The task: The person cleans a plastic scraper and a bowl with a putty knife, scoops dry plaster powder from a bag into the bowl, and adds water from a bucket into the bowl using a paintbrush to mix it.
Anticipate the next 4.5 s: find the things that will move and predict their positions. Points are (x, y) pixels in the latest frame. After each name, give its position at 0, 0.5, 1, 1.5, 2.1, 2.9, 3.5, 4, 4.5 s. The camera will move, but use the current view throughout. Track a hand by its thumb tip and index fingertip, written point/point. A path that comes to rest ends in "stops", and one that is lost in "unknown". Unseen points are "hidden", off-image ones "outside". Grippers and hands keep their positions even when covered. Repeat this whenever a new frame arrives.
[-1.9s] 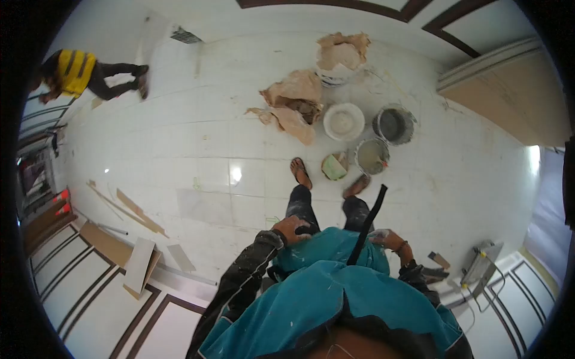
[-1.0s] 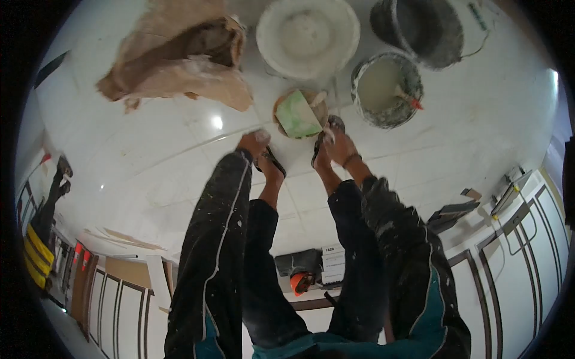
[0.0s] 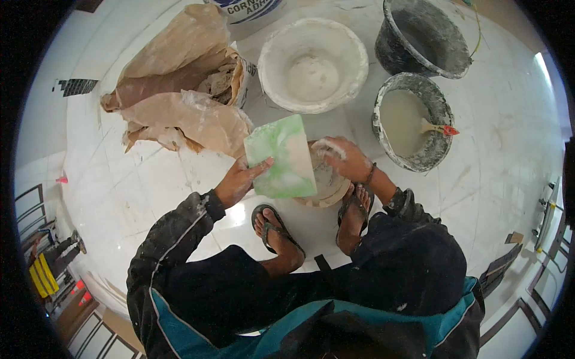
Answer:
green plastic scraper: (280, 159) (253, 184) (262, 173) (278, 187) (269, 179) (268, 178) (290, 190) (287, 185) (257, 166)
metal putty knife: (323, 149) (315, 162) (308, 181) (297, 180) (312, 189) (312, 184) (298, 160) (296, 158) (289, 183)
left hand: (270, 162)/(275, 153) (245, 200)/(243, 183) (265, 187)/(262, 177) (275, 202)/(273, 189) (268, 193)/(264, 181) (269, 194)/(266, 183) (286, 210)/(282, 191) (285, 205)/(280, 188) (270, 190)/(264, 179)
right hand: (325, 161)/(316, 152) (333, 177)/(321, 167) (322, 197)/(310, 183) (315, 196)/(302, 181) (326, 203)/(310, 190) (330, 197)/(311, 184) (311, 180)/(296, 163) (307, 176)/(294, 159) (303, 201)/(291, 184)

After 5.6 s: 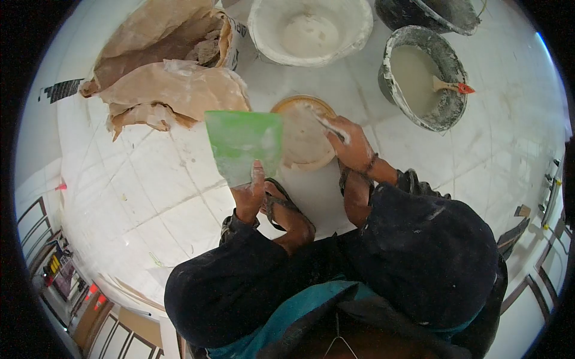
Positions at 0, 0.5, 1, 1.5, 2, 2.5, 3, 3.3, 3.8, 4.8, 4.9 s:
green plastic scraper: (244, 145) (268, 151) (240, 140) (272, 148) (279, 136) (250, 147) (270, 149) (273, 151) (254, 149) (296, 166) (293, 165)
metal putty knife: (323, 120) (299, 135) (309, 121) (293, 121) (317, 98) (311, 111) (307, 136) (309, 138) (316, 143) (308, 128) (310, 116)
left hand: (261, 166)/(252, 154) (269, 171)/(264, 158) (235, 157)/(230, 145) (272, 166)/(267, 150) (270, 169)/(263, 136) (254, 165)/(251, 152) (279, 166)/(277, 160) (281, 170)/(280, 164) (259, 163)/(255, 154) (293, 186)/(289, 172) (291, 185)/(287, 170)
right hand: (328, 133)/(320, 116) (319, 153)/(300, 138) (330, 140)/(311, 120) (309, 144)/(295, 119) (312, 131)/(317, 99) (318, 134)/(313, 108) (315, 149)/(307, 140) (318, 148)/(311, 139) (333, 154)/(319, 138) (322, 143)/(306, 123) (324, 133)/(311, 111)

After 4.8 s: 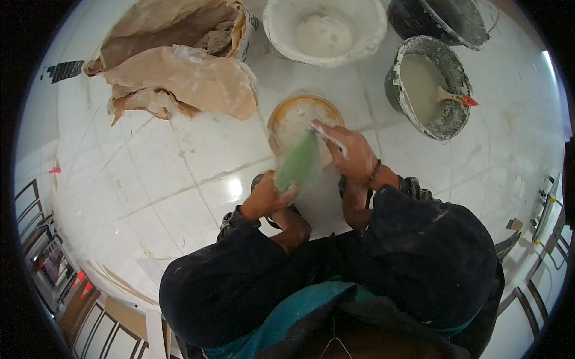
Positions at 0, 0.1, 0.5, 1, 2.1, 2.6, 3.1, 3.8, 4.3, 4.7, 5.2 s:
green plastic scraper: (298, 163) (296, 163) (272, 143) (250, 145) (274, 150) (290, 161) (294, 167) (269, 141) (252, 147) (275, 144) (280, 150)
metal putty knife: (314, 127) (318, 115) (311, 141) (333, 130) (324, 111) (321, 135) (338, 124) (320, 139) (355, 112) (344, 124) (350, 118)
left hand: (294, 184)/(291, 169) (292, 182)/(289, 167) (274, 162)/(269, 148) (244, 163)/(244, 144) (271, 172)/(268, 154) (277, 181)/(298, 166) (278, 184)/(290, 166) (271, 159)/(263, 147) (226, 150)/(235, 141) (253, 145)/(259, 137) (259, 146)/(266, 140)
right hand: (327, 143)/(313, 121) (330, 133)/(319, 110) (332, 157)/(315, 139) (351, 139)/(337, 129) (339, 131)/(325, 111) (344, 146)/(331, 135) (353, 135)/(344, 123) (333, 153)/(326, 124) (357, 126)/(356, 111) (363, 132)/(349, 122) (366, 135)/(354, 121)

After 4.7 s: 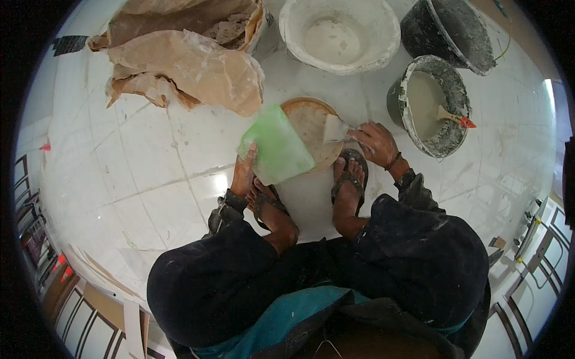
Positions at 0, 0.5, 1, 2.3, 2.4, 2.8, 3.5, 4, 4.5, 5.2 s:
green plastic scraper: (274, 145) (278, 152) (275, 149) (290, 151) (291, 154) (294, 156) (272, 151) (259, 159) (261, 157) (455, 85)
metal putty knife: (344, 132) (351, 128) (371, 129) (362, 121) (350, 115) (342, 107) (368, 113) (335, 136) (336, 142) (345, 142)
left hand: (252, 144)/(258, 136) (258, 146)/(264, 140) (253, 146)/(256, 140) (273, 151)/(274, 139) (276, 153)/(276, 139) (280, 154)/(277, 140) (251, 150)/(253, 143) (242, 161)/(241, 148) (249, 157)/(246, 146) (455, 72)/(442, 68)
right hand: (362, 142)/(350, 131) (364, 145)/(354, 131) (372, 143)/(372, 130) (366, 133)/(363, 123) (358, 125)/(355, 112) (347, 117)/(340, 102) (369, 125)/(372, 107) (347, 153)/(342, 134) (345, 153)/(344, 136) (455, 120)/(461, 112)

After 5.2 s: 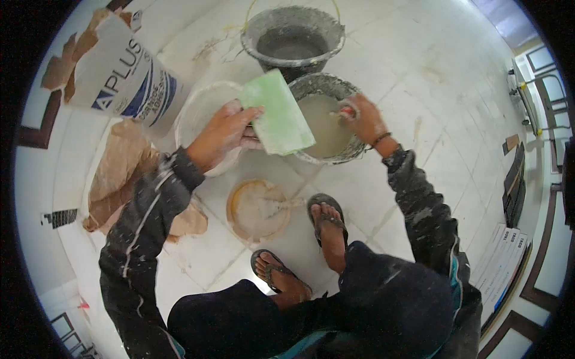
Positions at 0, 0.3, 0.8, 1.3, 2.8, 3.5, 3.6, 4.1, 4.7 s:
green plastic scraper: (277, 113) (302, 125) (310, 127) (307, 115) (304, 109) (297, 138) (300, 145) (297, 134) (294, 124)
paintbrush with red-tipped handle: (344, 111) (338, 111) (325, 114) (331, 130) (347, 124) (328, 137) (324, 128) (310, 141) (318, 160)
left hand: (259, 111)/(262, 111) (294, 112)/(296, 109) (301, 114)/(305, 113) (302, 113)/(301, 104) (296, 117)/(291, 101) (262, 147)/(288, 133) (265, 151)/(289, 138) (269, 147)/(288, 134) (266, 138)/(283, 126)
right hand: (343, 114)/(342, 102) (333, 118)/(332, 108) (330, 122)/(329, 105) (335, 136)/(332, 118) (346, 128)/(350, 115) (337, 148)/(328, 131) (330, 142)/(321, 123) (326, 153)/(314, 138) (329, 172)/(320, 153)

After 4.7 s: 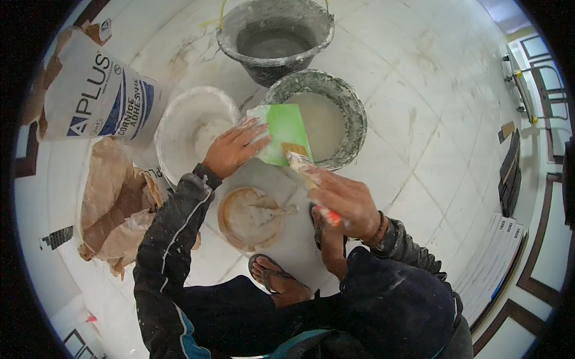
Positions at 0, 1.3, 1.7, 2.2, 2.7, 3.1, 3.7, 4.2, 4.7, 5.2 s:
green plastic scraper: (280, 134) (281, 130) (278, 130) (283, 133) (280, 133) (260, 125) (275, 122) (309, 132) (302, 128) (193, 99)
paintbrush with red-tipped handle: (309, 179) (331, 133) (310, 162) (307, 111) (292, 135) (329, 141) (333, 140) (364, 136) (356, 140) (340, 141)
left hand: (251, 151)/(268, 137) (256, 151)/(273, 135) (255, 152)/(273, 136) (255, 153)/(275, 137) (256, 153)/(275, 137) (230, 150)/(241, 127) (234, 156)/(254, 125) (274, 140)/(291, 126) (272, 146)/(280, 121) (170, 107)/(173, 102)
right hand: (322, 194)/(310, 176) (333, 139)/(329, 127) (316, 186)/(305, 172) (310, 128)/(299, 110) (302, 138)/(293, 123) (330, 148)/(330, 134) (338, 144)/(338, 133) (363, 137)/(365, 126) (356, 141)/(355, 134) (347, 146)/(348, 135)

